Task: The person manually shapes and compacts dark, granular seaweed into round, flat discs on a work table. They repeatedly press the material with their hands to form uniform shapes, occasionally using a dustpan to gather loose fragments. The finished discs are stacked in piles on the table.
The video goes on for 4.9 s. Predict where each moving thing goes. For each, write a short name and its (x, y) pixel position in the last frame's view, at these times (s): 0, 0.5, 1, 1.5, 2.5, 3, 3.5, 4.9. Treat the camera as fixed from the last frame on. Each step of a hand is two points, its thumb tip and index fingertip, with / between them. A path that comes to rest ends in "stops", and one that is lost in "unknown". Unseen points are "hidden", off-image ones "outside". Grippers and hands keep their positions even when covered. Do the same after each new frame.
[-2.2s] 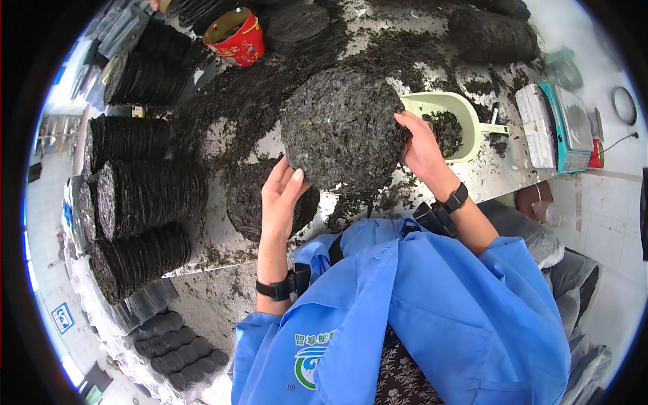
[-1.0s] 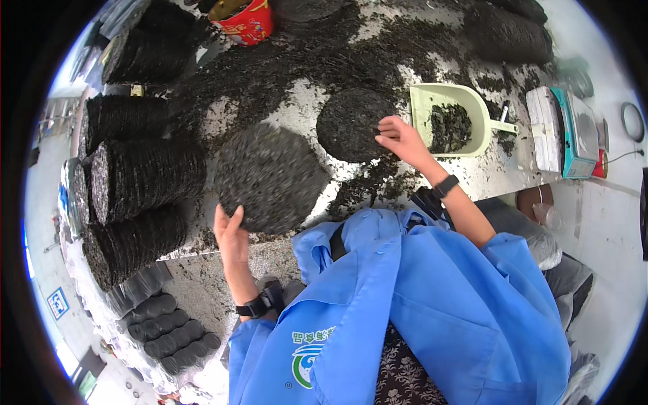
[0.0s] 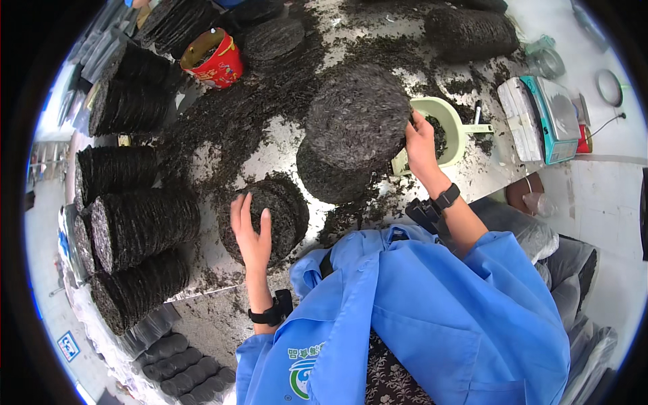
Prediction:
round dried seaweed disc: (257, 223) (287, 157) (273, 172) (272, 170) hidden hidden hidden hidden
round dried seaweed disc: (358, 116) (350, 130) (377, 119) (354, 149) (305, 173) (319, 179) (318, 188) (251, 234)
left hand: (268, 212)/(252, 194) (285, 189)/(280, 174) (244, 215)/(242, 198) (247, 210)/(248, 192) (258, 213)/(260, 191) (270, 194)/(252, 177) (277, 210)/(289, 190) (224, 256)/(215, 248)
right hand: (397, 118)/(394, 113) (383, 142)/(386, 132) (434, 126)/(430, 115) (391, 181)/(395, 185) (347, 212)/(340, 209) (366, 149)/(370, 127) (364, 145)/(362, 130) (351, 192)/(345, 169)

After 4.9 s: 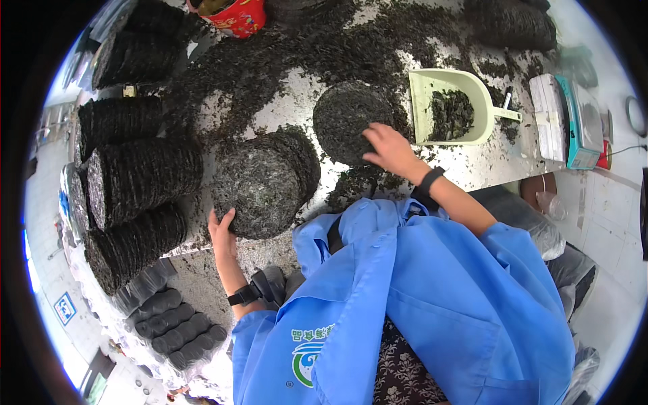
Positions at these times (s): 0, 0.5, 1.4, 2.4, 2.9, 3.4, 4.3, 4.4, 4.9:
round dried seaweed disc: (353, 123) (351, 120) (347, 144) (349, 131) (254, 181) (256, 189) (256, 189) (256, 189) hidden
round dried seaweed disc: hidden hidden hidden hidden (352, 110) (352, 110) (337, 98) (312, 117) (253, 190)
left hand: (225, 212)/(216, 203) (268, 175)/(250, 159) (300, 177)/(314, 137) (274, 125)/(295, 108) (225, 200)/(214, 188) (274, 194)/(259, 173) (297, 151)/(291, 130) (286, 156)/(282, 139) (288, 231)/(271, 203)
right hand: (369, 156)/(366, 130) (378, 138)/(367, 122) (361, 131)/(366, 120) (410, 125)/(400, 108) (372, 125)/(374, 114) (369, 131)/(364, 117) (401, 100)/(388, 91) (378, 106)/(363, 99) (352, 163)/(339, 132)

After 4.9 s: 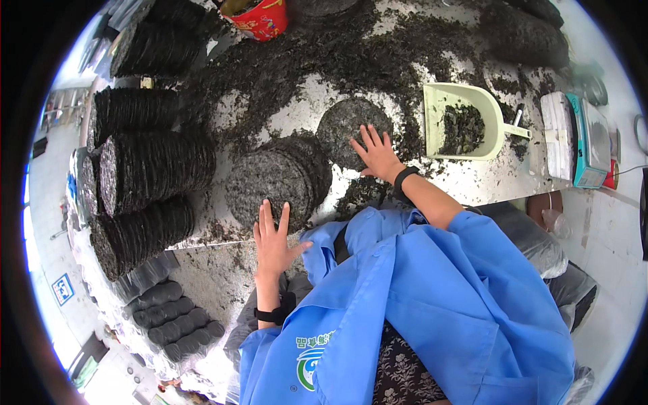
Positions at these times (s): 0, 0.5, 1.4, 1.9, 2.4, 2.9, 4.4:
round dried seaweed disc: (354, 133) (386, 88) (254, 183) (263, 184) stops
tall stack of seaweed discs: (522, 38) (522, 38) (522, 38) (522, 38) (522, 38) (518, 36) (367, 145)
left hand: (297, 232)/(282, 203) (283, 195)/(279, 182) (275, 224)/(262, 199) (286, 209)/(279, 194) (385, 188)/(388, 164) (512, 28)/(485, 21) (343, 202)/(352, 195)
right hand: (364, 171)/(353, 140) (428, 100)/(423, 99) (383, 166)/(375, 161) (417, 196)/(413, 191) (523, 153)/(520, 147) (556, 49)/(564, 55) (420, 208)/(417, 159)

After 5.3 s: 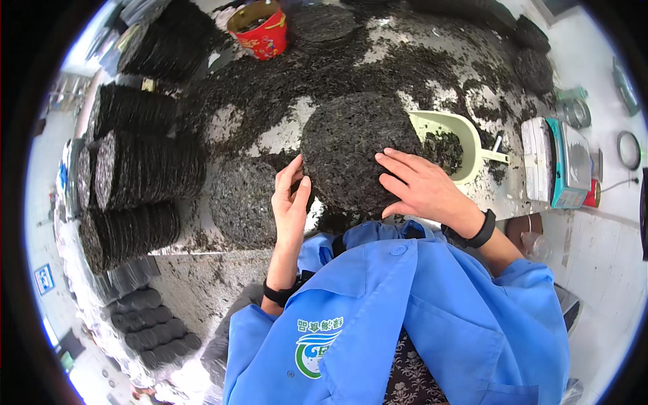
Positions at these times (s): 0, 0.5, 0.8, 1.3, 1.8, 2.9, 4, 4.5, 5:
round dried seaweed disc: (361, 151) (359, 115) (349, 116) (237, 195) (247, 204) hidden hidden hidden hidden
round dried seaweed disc: hidden (352, 155) (352, 155) (352, 155) (352, 155) (231, 197) (251, 205) stops
round dried seaweed disc: hidden hidden hidden hidden hidden (344, 159) (352, 145) (339, 142) (328, 137)
left hand: (306, 180)/(299, 158) (303, 183)/(296, 161) (286, 173)/(278, 150) (210, 226)/(203, 213) (254, 198)/(239, 178) (202, 230)/(193, 217) (296, 168)/(285, 151) (303, 173)/(298, 150) (297, 175)/(289, 151)
right hand: (388, 212)/(390, 180) (420, 155)/(420, 136) (415, 128)/(415, 106) (382, 189)/(383, 163) (364, 209)/(361, 184) (376, 194)/(380, 172) (374, 194)/(381, 181) (397, 152)/(417, 117) (399, 136)/(399, 118)

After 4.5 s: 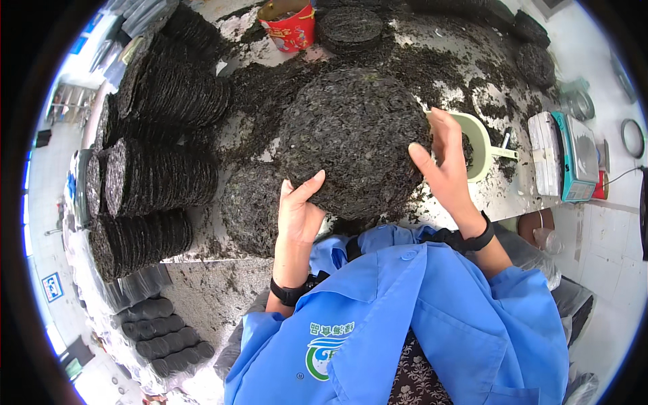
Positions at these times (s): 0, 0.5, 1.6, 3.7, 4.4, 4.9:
round dried seaweed disc: (354, 143) (343, 138) (263, 212) (263, 212) (263, 212) hidden
round dried seaweed disc: hidden hidden (363, 159) (334, 138) (353, 166) (261, 223)
left hand: (319, 175)/(314, 152) (314, 177)/(304, 153) (248, 224)/(225, 210) (336, 184)/(336, 163) (290, 189)/(274, 170) (224, 234)/(203, 224)
right hand: (412, 151)/(429, 116) (413, 135)/(411, 118) (377, 217)/(375, 185) (448, 138)/(449, 135) (403, 153)/(406, 129) (383, 214)/(380, 181)

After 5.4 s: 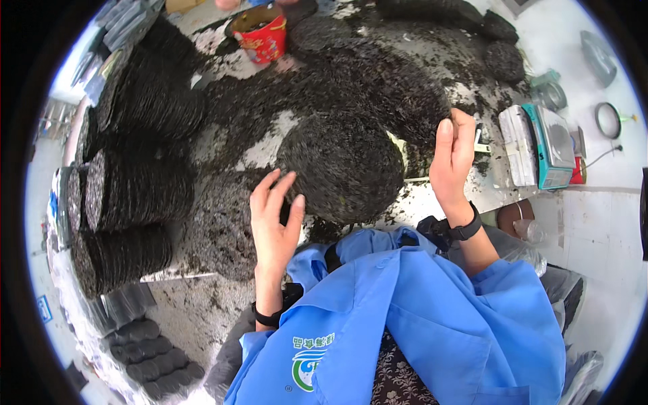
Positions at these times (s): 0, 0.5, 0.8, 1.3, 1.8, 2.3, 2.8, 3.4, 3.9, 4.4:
round dried seaweed disc: (385, 106) (305, 135) (182, 179) (260, 156) hidden hidden hidden hidden hidden hidden
round dried seaweed disc: (340, 166) (340, 166) (340, 166) (338, 125) (204, 174) (190, 181) (199, 175) (240, 224) stops
round dried seaweed disc: hidden hidden hidden hidden (335, 162) (344, 126) (372, 109) (316, 160) (329, 161) (340, 165)
left hand: (297, 200)/(290, 180) (267, 180)/(273, 166) (181, 224)/(184, 208) (244, 195)/(251, 177) (191, 221)/(194, 204) (180, 230)/(182, 211) (188, 224)/(190, 205) (273, 200)/(269, 176) (314, 198)/(291, 171) (317, 190)/(302, 164)
right hand: (439, 123)/(439, 114) (395, 130)/(385, 119) (391, 218)/(376, 175) (405, 122)/(396, 113) (349, 220)/(343, 175) (386, 164)/(387, 142) (428, 125)/(420, 111) (375, 149)/(365, 141) (335, 167)/(335, 155) (346, 159)/(347, 151)

